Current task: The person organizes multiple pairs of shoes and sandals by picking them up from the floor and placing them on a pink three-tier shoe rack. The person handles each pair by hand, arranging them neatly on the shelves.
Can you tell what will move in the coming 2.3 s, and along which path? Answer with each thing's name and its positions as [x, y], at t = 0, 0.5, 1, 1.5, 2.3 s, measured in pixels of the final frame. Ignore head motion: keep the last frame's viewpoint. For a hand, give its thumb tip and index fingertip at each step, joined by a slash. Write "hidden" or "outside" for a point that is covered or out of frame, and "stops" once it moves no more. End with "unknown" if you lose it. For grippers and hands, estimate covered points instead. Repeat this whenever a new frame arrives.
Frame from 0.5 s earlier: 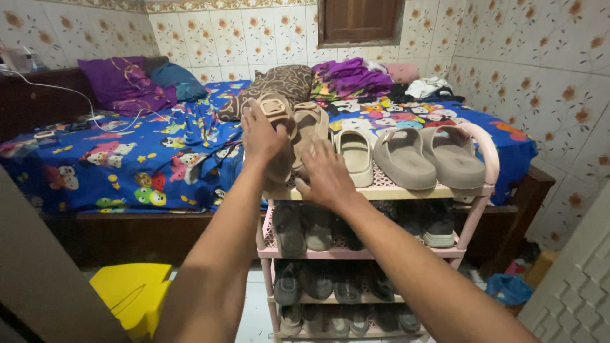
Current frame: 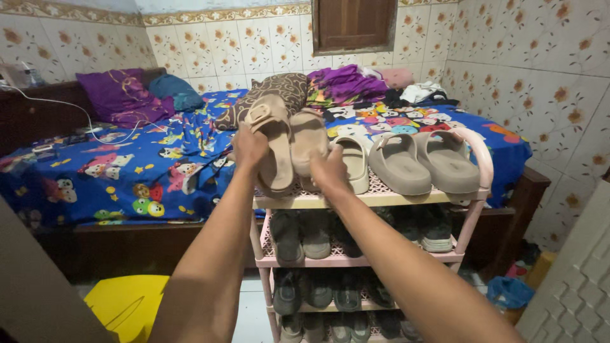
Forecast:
tan sandal with buckle: [272, 145] [280, 163] [276, 164] [276, 160] [282, 161]
left hand: [257, 135]/[247, 126] [265, 150]/[258, 144] [292, 155]/[285, 145] [299, 159]/[289, 148] [301, 168]/[290, 159]
right hand: [310, 151]/[328, 144] [314, 154]/[331, 140] [303, 161]/[332, 145] [299, 181]/[325, 151] [304, 204]/[316, 154]

